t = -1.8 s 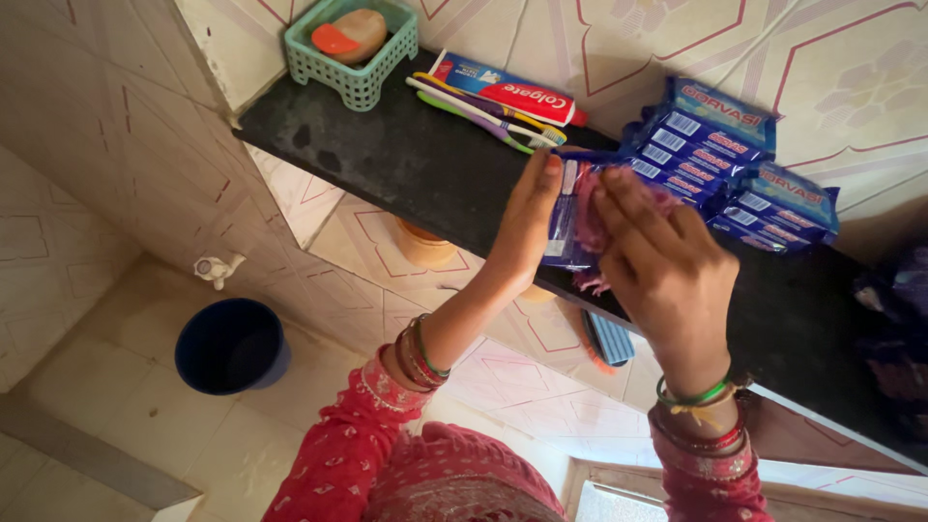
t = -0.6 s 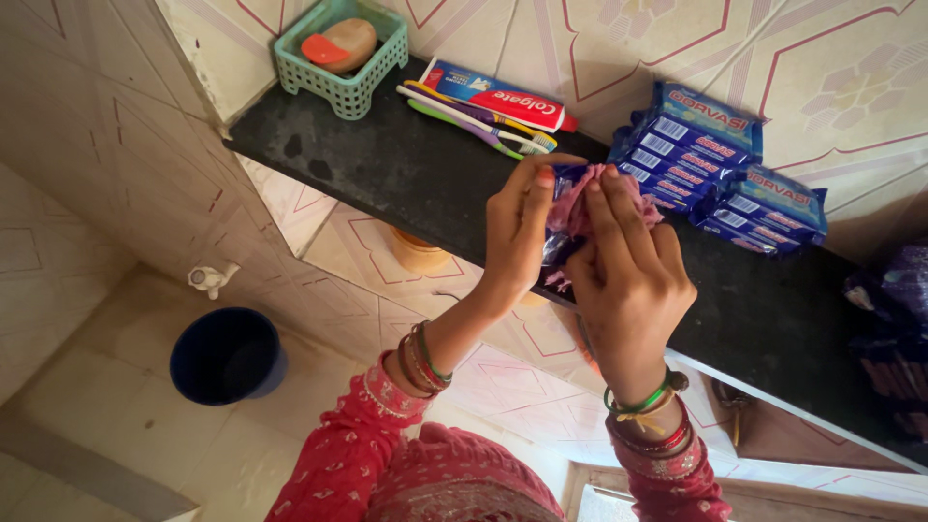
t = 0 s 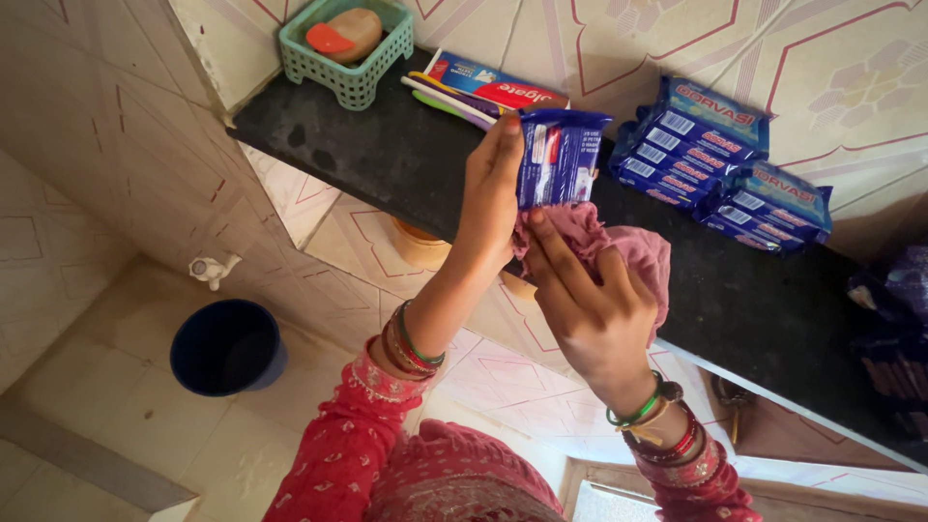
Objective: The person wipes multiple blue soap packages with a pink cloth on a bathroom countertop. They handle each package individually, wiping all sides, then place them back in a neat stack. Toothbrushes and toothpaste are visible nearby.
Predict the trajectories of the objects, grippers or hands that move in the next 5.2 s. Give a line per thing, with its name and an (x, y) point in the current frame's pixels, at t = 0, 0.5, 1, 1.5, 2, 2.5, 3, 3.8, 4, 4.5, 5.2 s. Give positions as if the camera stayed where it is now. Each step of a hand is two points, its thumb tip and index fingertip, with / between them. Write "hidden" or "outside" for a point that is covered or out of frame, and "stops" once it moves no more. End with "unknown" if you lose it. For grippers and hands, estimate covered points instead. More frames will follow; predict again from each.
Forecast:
pink cloth: (609, 254) (604, 232) (623, 241) (633, 254) (684, 204) (751, 232) (764, 246) (709, 269) (708, 272) (700, 273) (685, 270)
blue soap package: (560, 167) (572, 181) (573, 173) (594, 190) (615, 222) (666, 263) (689, 265) (849, 208) (799, 210) (806, 203) (795, 199)
blue soap package: hidden hidden hidden hidden hidden outside outside outside outside outside (922, 386)
left hand: (510, 123)/(550, 119) (531, 133)/(571, 125) (520, 120)/(587, 115) (545, 143)/(616, 147) (588, 150)/(640, 169) (661, 188)/(692, 188) (676, 200)/(690, 178) (739, 296)/(740, 232) (737, 298)/(739, 236) (724, 304)/(723, 241) (684, 281)/(683, 231)
right hand: (548, 264)/(539, 246) (575, 255)/(565, 219) (585, 265)/(581, 237) (599, 276)/(594, 249) (677, 237)/(685, 204) (729, 257)/(761, 219) (707, 280)/(743, 270) (861, 228)/(904, 215) (828, 233)/(849, 212) (813, 226)/(819, 197) (871, 407)/outside

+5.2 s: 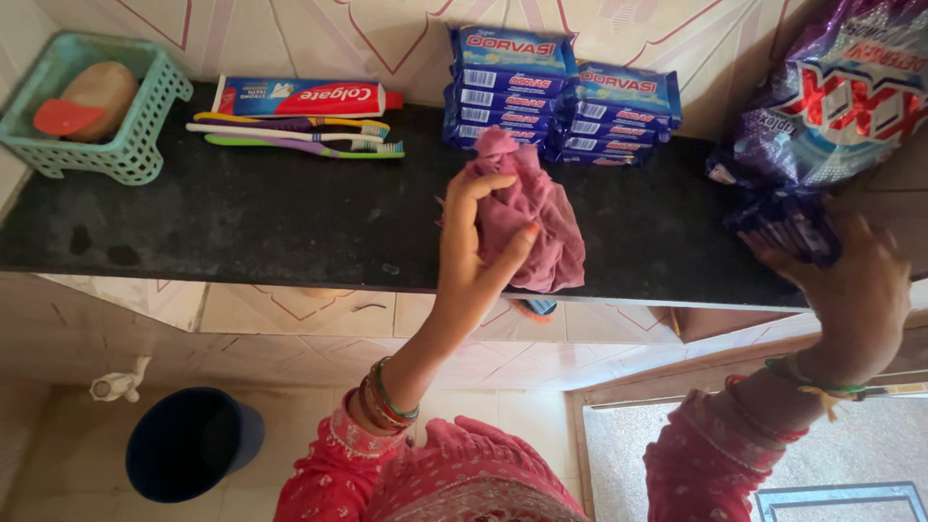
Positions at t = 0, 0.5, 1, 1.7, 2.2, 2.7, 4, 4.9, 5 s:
pink cloth: (528, 218) (521, 219) (495, 237) (569, 170) (502, 228) (511, 244) (522, 262) (515, 218) (517, 213)
blue soap package: (795, 225) (633, 173) (467, 217) (366, 223) (393, 217) (414, 222) (401, 234) (419, 225) (419, 232)
left hand: (533, 229)/(509, 180) (539, 244)/(529, 186) (477, 230)/(471, 191) (388, 199)/(393, 142) (365, 193)/(442, 162) (384, 196)/(444, 167) (377, 217)/(446, 178) (370, 184)/(465, 176) (371, 188)/(473, 177)
right hand: (766, 258)/(833, 216) (619, 222)/(652, 157) (553, 190)/(518, 168) (575, 159)/(600, 124) (451, 254)/(436, 221) (422, 251)/(416, 227) (450, 260)/(431, 232) (436, 269)/(421, 255) (433, 255)/(420, 235)

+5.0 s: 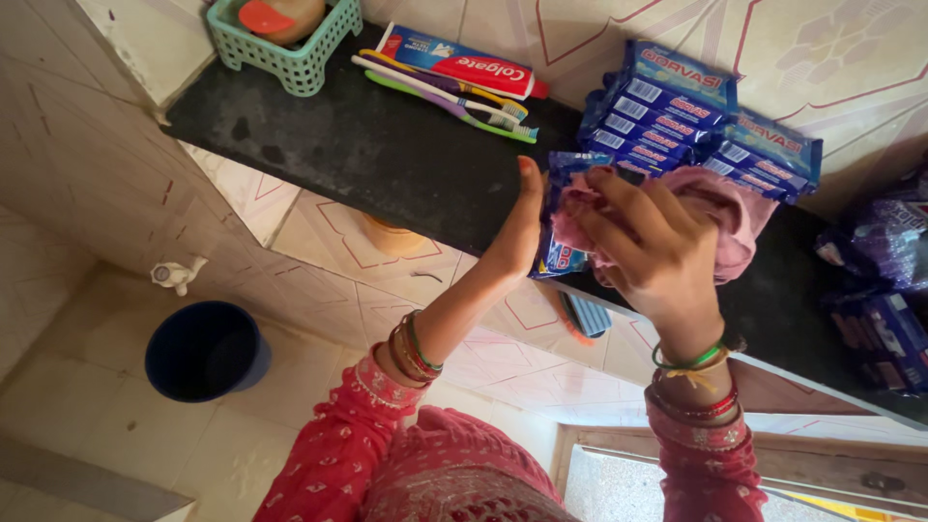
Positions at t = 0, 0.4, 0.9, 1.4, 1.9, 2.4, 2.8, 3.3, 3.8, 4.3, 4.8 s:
pink cloth: (689, 220) (688, 228) (678, 251) (665, 243) (663, 229) (648, 215) (627, 223) (632, 220) (640, 216) (626, 221) (637, 248)
blue soap package: (571, 212) (574, 203) (571, 204) (554, 192) (554, 197) (555, 213) (546, 208) (537, 213) (538, 221) (522, 203) (518, 200)
left hand: (516, 160)/(609, 180) (513, 166)/(599, 156) (543, 170)/(577, 148) (512, 149)/(587, 166) (513, 152)/(562, 175) (530, 156)/(575, 165) (535, 162)/(578, 175) (514, 160)/(553, 134) (524, 149)/(579, 158) (491, 149)/(534, 140) (475, 153)/(517, 140)
right hand: (580, 237)/(582, 214) (577, 259)/(571, 235) (579, 286)/(565, 269) (567, 290)/(554, 271) (579, 265)/(579, 251) (574, 237)/(577, 209) (547, 239)/(561, 221) (545, 264)/(552, 234) (576, 209)/(576, 190) (564, 263)/(563, 222) (542, 284)/(535, 270)

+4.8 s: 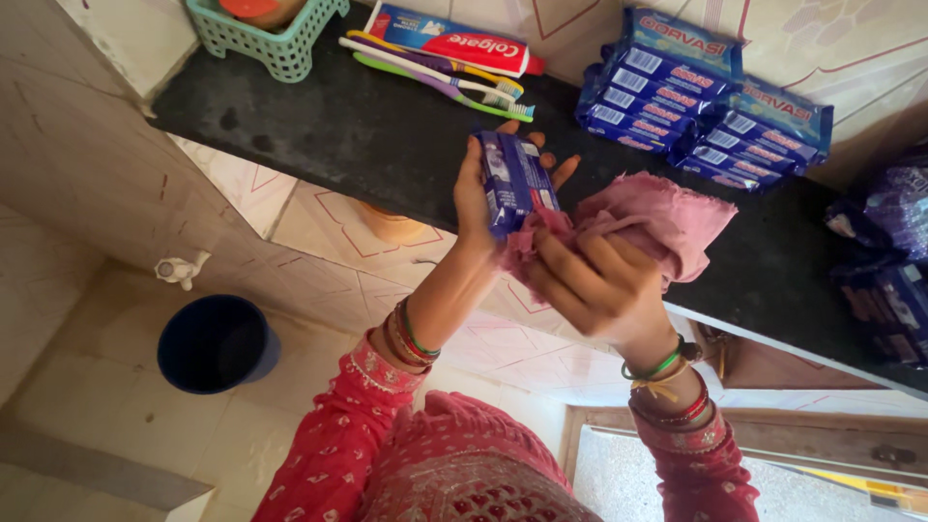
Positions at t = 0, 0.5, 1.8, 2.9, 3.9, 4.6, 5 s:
pink cloth: (638, 229) (641, 230) (715, 215) (735, 233) (720, 243) stops
blue soap package: (516, 184) (510, 180) (557, 165) (558, 166) (610, 176) (786, 120) (781, 102)
left hand: (471, 137)/(513, 122) (471, 132)/(516, 119) (559, 155)/(527, 106) (507, 141)/(525, 119) (560, 168)/(564, 141) (591, 194)/(599, 159) (604, 206)/(613, 185)
right hand: (542, 269)/(533, 255) (547, 280)/(541, 250) (606, 213)/(614, 198) (623, 231)/(630, 216) (644, 222)/(677, 169) (811, 172)/(827, 113) (823, 149)/(846, 103)

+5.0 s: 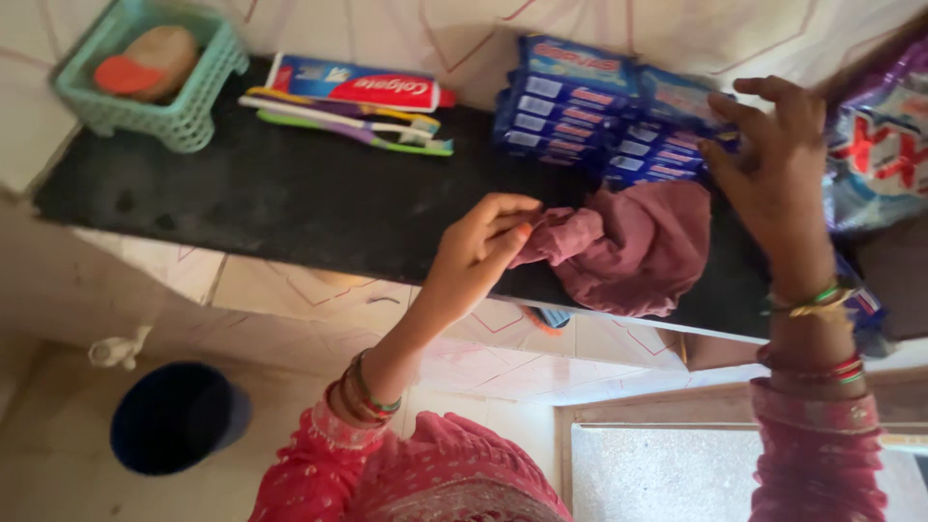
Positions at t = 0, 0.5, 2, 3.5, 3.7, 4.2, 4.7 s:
pink cloth: (635, 246) (635, 246) (635, 246) (596, 212) (594, 205) stops
blue soap package: hidden hidden (528, 145) (439, 165) (440, 166) (446, 172) (441, 186)
left hand: (521, 231)/(530, 208) (633, 274)/(632, 206) (490, 205)/(485, 144) (421, 144)/(465, 125) (420, 146)/(464, 137) (415, 151)/(474, 148) (416, 158)/(462, 146)
right hand: (711, 151)/(720, 109) (818, 252)/(858, 222) (517, 181)/(529, 150) (470, 233)/(450, 198) (478, 250)/(449, 213) (481, 257)/(446, 227) (499, 201)/(462, 162)

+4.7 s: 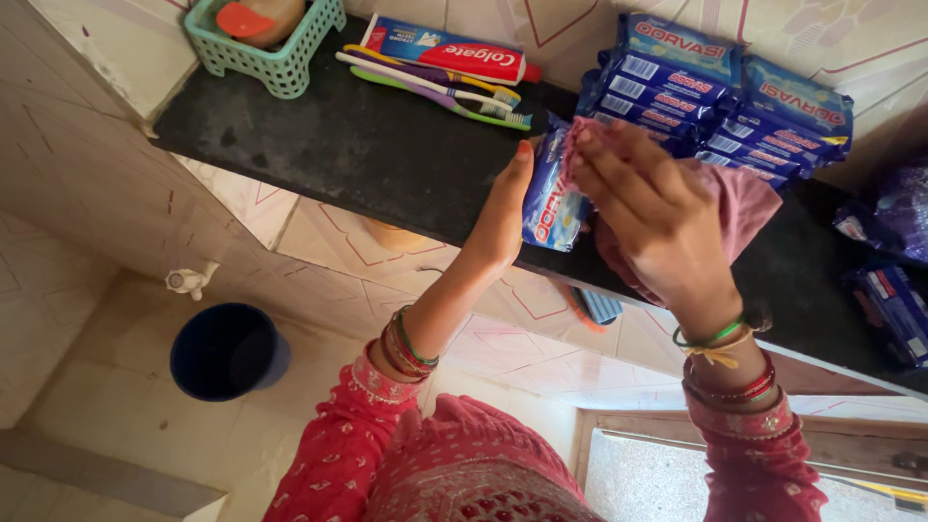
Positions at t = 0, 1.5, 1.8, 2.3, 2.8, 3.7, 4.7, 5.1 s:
pink cloth: (696, 215) (646, 236) (692, 213) (662, 220) (665, 217) (677, 217) (664, 225) (640, 230)
blue soap package: (557, 186) (566, 199) (566, 200) (560, 200) (558, 196) (566, 200) (552, 167) (554, 181)
left hand: (519, 152)/(564, 143) (548, 181)/(571, 160) (541, 168)/(569, 162) (542, 161)/(567, 173) (524, 147)/(569, 164) (553, 164)/(583, 149) (529, 153)/(560, 137) (541, 158)/(567, 155)
right hand: (607, 206)/(579, 163) (640, 215)/(621, 179) (591, 240)/(571, 214) (612, 237)/(588, 207) (600, 245)/(571, 220) (589, 236)/(567, 198) (595, 201)/(577, 143) (600, 218)/(597, 171)

